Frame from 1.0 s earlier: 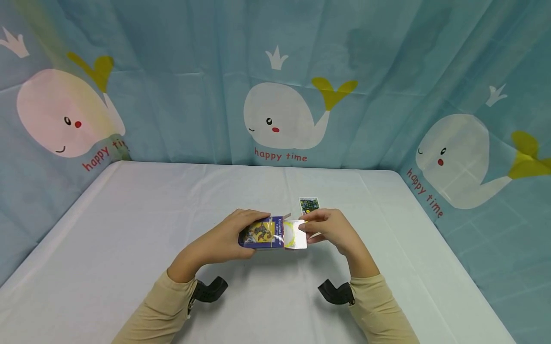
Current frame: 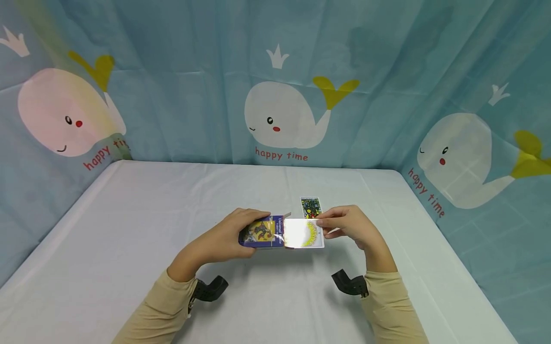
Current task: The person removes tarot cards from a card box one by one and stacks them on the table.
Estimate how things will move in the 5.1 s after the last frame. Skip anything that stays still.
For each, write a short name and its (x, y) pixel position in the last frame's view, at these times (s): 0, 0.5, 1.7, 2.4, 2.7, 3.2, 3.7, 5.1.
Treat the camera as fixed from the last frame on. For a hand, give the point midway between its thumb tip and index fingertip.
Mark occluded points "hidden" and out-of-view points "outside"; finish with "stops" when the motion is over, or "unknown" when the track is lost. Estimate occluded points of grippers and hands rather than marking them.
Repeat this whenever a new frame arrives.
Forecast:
white tarot card with yellow arc: (302, 233) (305, 232) (316, 218) (324, 200) (320, 202) (321, 201) (315, 206) (313, 210)
right hand: (312, 225) (317, 223) (334, 214) (335, 211) (328, 214) (324, 218) (322, 218) (322, 225)

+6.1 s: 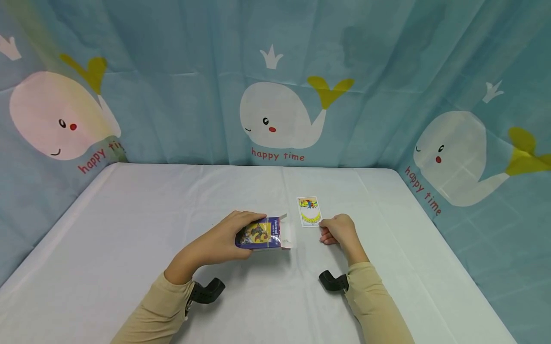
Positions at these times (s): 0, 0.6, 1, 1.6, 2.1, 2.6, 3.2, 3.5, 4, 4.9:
right hand: (318, 227) (318, 228) (318, 217) (303, 215) (293, 220) (284, 225) (278, 228) (278, 230) (279, 230) (295, 220)

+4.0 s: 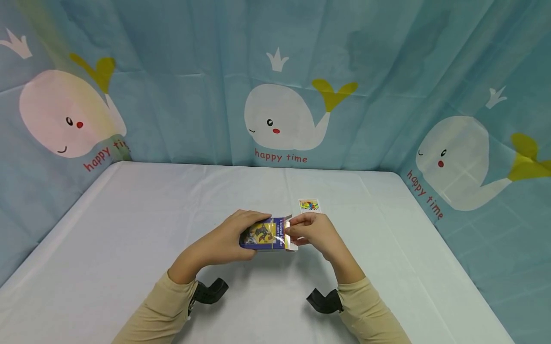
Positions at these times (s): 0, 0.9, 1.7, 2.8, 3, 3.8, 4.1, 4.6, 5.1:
yellow tarot card with blue center: (288, 233) (296, 232) (299, 232) (307, 228) (308, 226) (310, 217) (312, 214) (316, 207) (317, 203)
right hand: (282, 230) (298, 220) (306, 220) (322, 217) (324, 217) (329, 213) (329, 211) (330, 211) (326, 215)

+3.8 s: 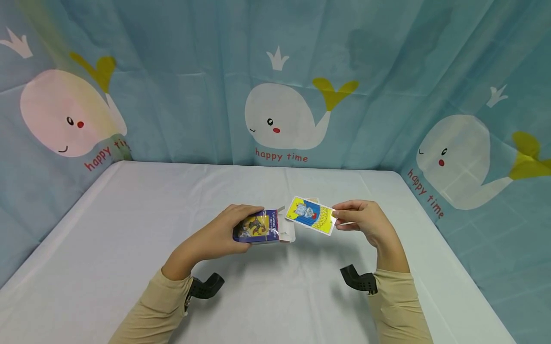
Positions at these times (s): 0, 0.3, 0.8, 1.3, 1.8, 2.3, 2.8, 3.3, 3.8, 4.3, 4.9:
yellow tarot card with blue center: (311, 216) (313, 213) (316, 206) (318, 202) (317, 202) (314, 207) (312, 210) stops
right hand: (329, 212) (330, 210) (331, 210) (326, 214) (324, 214) (319, 219) (319, 223) (320, 224) (321, 225) (323, 224) (308, 219)

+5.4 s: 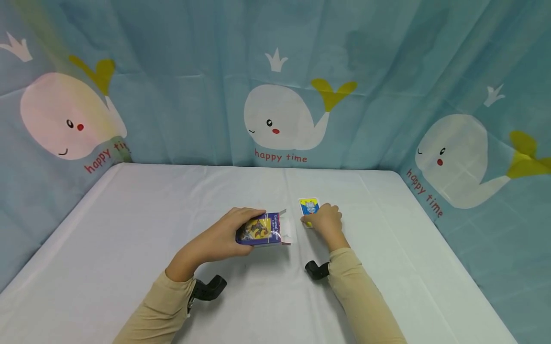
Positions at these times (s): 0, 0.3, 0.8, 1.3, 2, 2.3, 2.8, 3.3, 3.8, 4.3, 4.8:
right hand: (309, 216) (306, 207) (305, 206) (304, 198) (288, 224) (283, 229) (280, 231) (282, 231) (291, 224) (302, 221) (310, 218)

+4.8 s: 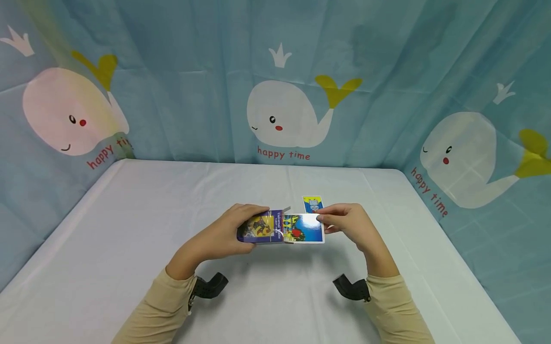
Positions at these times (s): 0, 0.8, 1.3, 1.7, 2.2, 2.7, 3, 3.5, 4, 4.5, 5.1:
blue tarot card with red figure: (303, 228) (305, 229) (313, 216) (319, 201) (319, 199) (317, 203) (316, 205) (316, 208) stops
right hand: (313, 217) (321, 222) (331, 214) (333, 210) (328, 212) (323, 216) (322, 218) (322, 220) (324, 223) stops

